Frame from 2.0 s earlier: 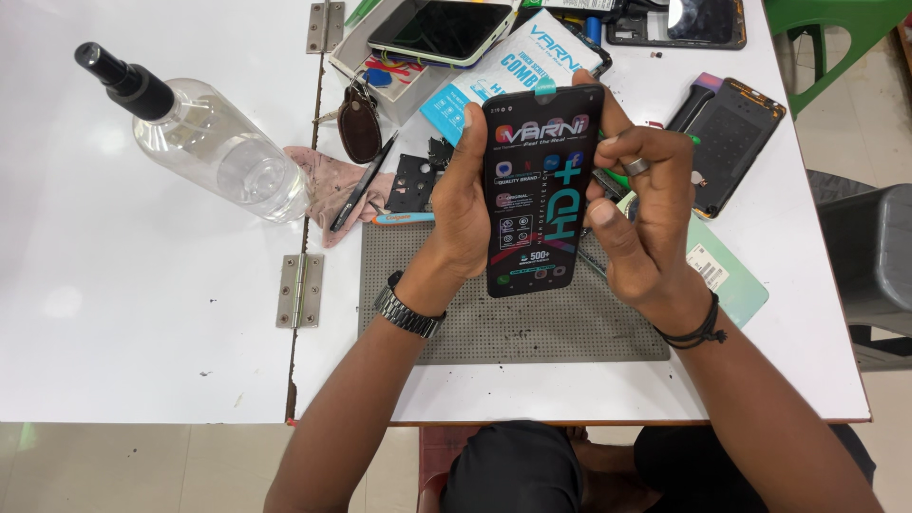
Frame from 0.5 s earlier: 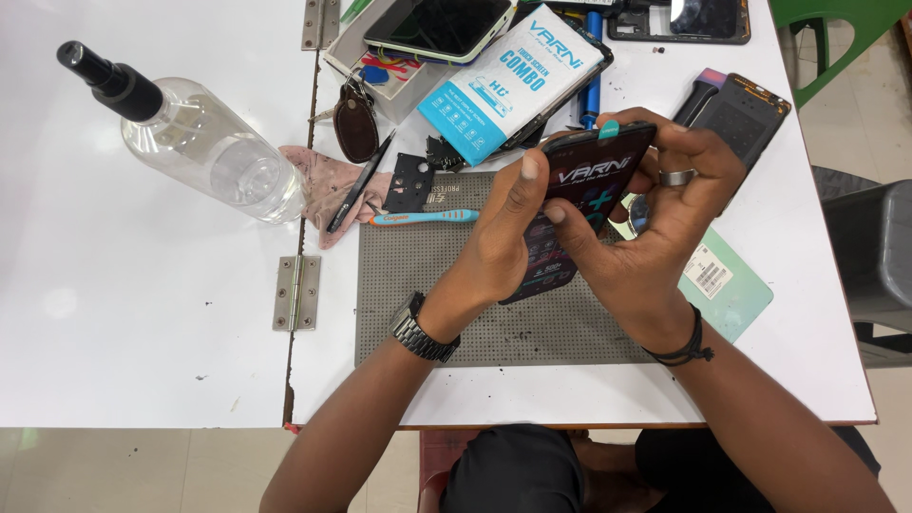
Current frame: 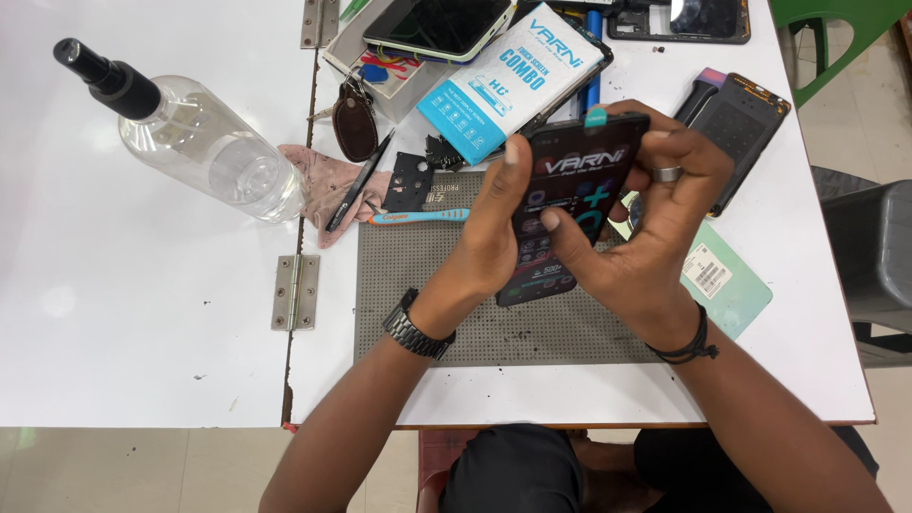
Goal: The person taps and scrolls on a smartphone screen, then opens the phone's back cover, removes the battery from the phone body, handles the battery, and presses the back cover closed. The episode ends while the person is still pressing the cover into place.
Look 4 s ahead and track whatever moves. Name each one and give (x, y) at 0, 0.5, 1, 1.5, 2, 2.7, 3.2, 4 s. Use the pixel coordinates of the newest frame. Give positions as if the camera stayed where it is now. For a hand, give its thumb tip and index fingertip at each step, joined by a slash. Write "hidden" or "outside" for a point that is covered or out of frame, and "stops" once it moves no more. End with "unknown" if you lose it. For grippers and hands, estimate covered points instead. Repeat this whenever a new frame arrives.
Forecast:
black smartphone: (567, 208) (582, 208) (578, 209) (562, 202) (547, 196) (542, 190) (552, 199) (553, 201)
left hand: (512, 152)/(612, 159) (529, 173)/(615, 148) (523, 164)/(603, 155) (494, 145)/(599, 146) (469, 125)/(584, 122) (462, 117)/(570, 109) (480, 126)/(593, 131) (484, 131)/(593, 136)
right hand: (548, 211)/(646, 156) (544, 215)/(673, 142) (540, 213)/(665, 141) (545, 211)/(632, 161) (542, 229)/(613, 160) (536, 239)/(613, 157) (577, 191)/(645, 153) (575, 191)/(644, 151)

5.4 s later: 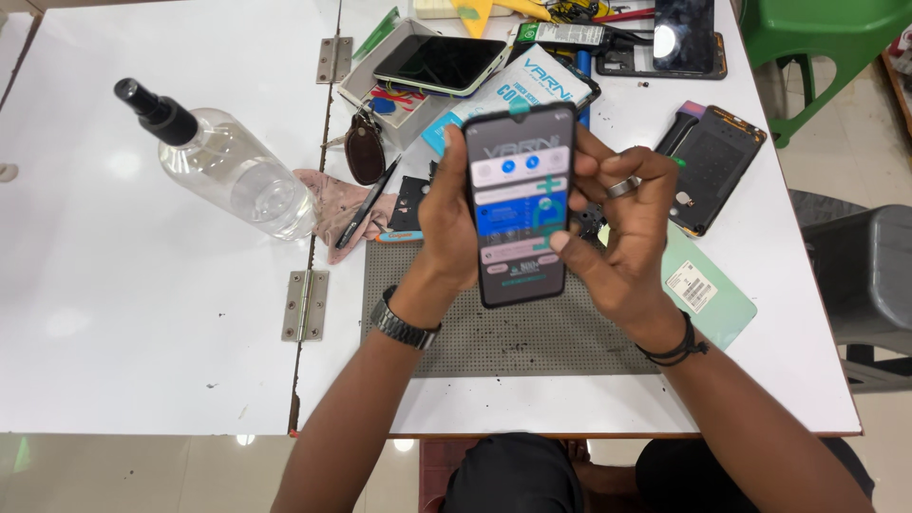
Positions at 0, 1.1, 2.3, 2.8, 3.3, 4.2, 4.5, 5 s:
black smartphone: (519, 204) (486, 166) (484, 168) (498, 178) (535, 167) (509, 147) (496, 147) (541, 165)
white phone battery: hidden hidden hidden hidden (531, 193) (512, 178) (501, 178) (531, 192)
left hand: (444, 134)/(557, 137) (403, 104)/(508, 84) (400, 115)/(496, 94) (423, 126)/(519, 117) (457, 138)/(500, 118) (519, 160)/(508, 131) (516, 156)/(501, 126) (549, 194)/(533, 158)
right hand: (556, 232)/(610, 180) (541, 214)/(550, 170) (476, 276)/(534, 166) (481, 264)/(544, 168) (575, 253)/(507, 199) (560, 197)/(489, 206) (542, 185)/(566, 145) (561, 174)/(580, 160)

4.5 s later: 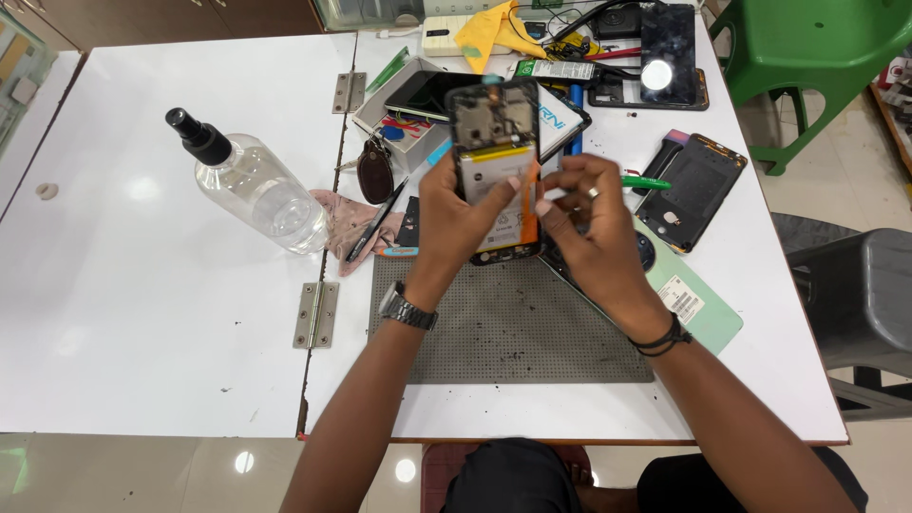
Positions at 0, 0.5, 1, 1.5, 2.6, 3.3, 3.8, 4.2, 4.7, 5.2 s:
black smartphone: (497, 171) (539, 188) (552, 193) (563, 194) (516, 211) (495, 187) (489, 184) (486, 180) (487, 178) (509, 185)
white phone battery: (502, 200) (530, 213) (533, 219) hidden (512, 237) (502, 212) (499, 205) (497, 202) (498, 203) (515, 211)
left hand: (516, 179)/(502, 152) (546, 214)/(532, 181) (541, 215)/(527, 193) (542, 215)/(534, 199) (528, 226)/(520, 191) (508, 191)/(497, 169) (494, 182)/(502, 162) (492, 175)/(512, 143) (489, 177)/(508, 142) (519, 196)/(522, 150)
right hand: (540, 206)/(563, 170) (557, 196)/(575, 183) (562, 197)/(578, 187) (565, 198)/(577, 193) (541, 210)/(551, 201) (524, 219)/(560, 178) (521, 221)/(537, 187) (524, 220)/(556, 201) (534, 210)/(545, 205) (535, 209)/(547, 200)

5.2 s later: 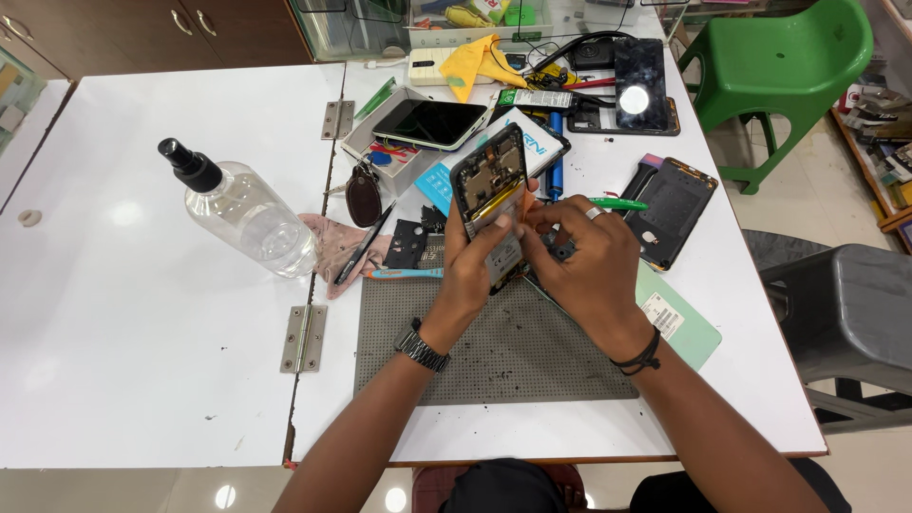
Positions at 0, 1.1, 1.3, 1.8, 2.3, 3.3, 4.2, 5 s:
black smartphone: (494, 207) (493, 215) (493, 216) (480, 213) (436, 183) (410, 177) (420, 178) (426, 180)
white phone battery: (500, 232) (505, 243) (504, 244) (511, 240) (600, 187) (567, 208) (552, 226) (550, 214)
left hand: (504, 218)/(506, 173) (478, 215)/(501, 202) (468, 208)/(508, 200) (450, 195)/(505, 192) (400, 172)/(474, 152) (367, 166)/(423, 133) (378, 168)/(435, 137) (389, 169)/(451, 146)
right hand: (520, 230)/(531, 221) (534, 222)/(546, 226) (533, 222)/(542, 224) (543, 223)/(550, 224) (668, 187)/(654, 187) (581, 207)/(604, 170) (562, 217)/(568, 177) (517, 238)/(575, 169)

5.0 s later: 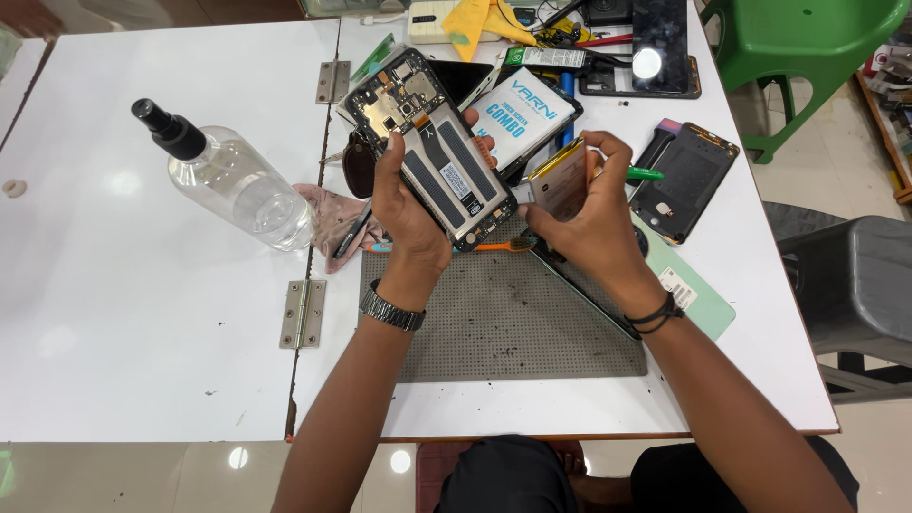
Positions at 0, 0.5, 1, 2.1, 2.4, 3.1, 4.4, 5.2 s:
black smartphone: (428, 148) (434, 144) (556, 217) (484, 163) (539, 181) (541, 186) (537, 181) (487, 170)
white phone battery: (559, 184) (544, 190) hidden (559, 233) stops
left hand: (388, 136)/(454, 111) (466, 138)/(462, 112) (558, 214)/(571, 192) (497, 161)/(510, 127) (539, 203)/(529, 178) (545, 206)/(534, 180) (545, 202)/(532, 176) (505, 176)/(519, 148)
right hand: (523, 210)/(585, 136) (523, 225)/(566, 148) (538, 232)/(552, 176) (561, 180)/(570, 164) (546, 190)/(569, 184) (548, 194)/(567, 188) (538, 197)/(553, 194) (514, 225)/(520, 220)

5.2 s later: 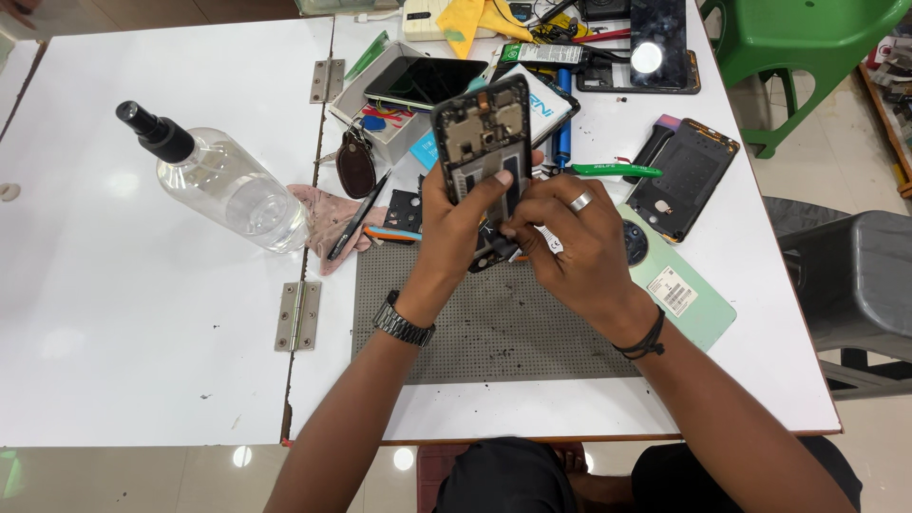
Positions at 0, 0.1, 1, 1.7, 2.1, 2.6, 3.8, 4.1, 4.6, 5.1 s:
black smartphone: (484, 168) (475, 168) (457, 157) (442, 154) (434, 159) (475, 165) (552, 188) (560, 211) (565, 232) (567, 229)
left hand: (503, 174)/(516, 146) (499, 179)/(508, 144) (417, 147)/(494, 127) (372, 141)/(469, 115) (365, 132)/(457, 118) (420, 140)/(504, 134) (497, 217)/(544, 185) (502, 245)/(553, 199) (509, 274)/(555, 215) (535, 282)/(546, 217)
right hand: (511, 224)/(518, 219) (512, 223)/(519, 218) (484, 269)/(517, 187) (525, 224)/(522, 211) (517, 234)/(506, 216) (515, 216)/(531, 191) (543, 209)/(572, 207) (550, 221)/(585, 214) (568, 233)/(661, 206) (553, 236)/(630, 166)

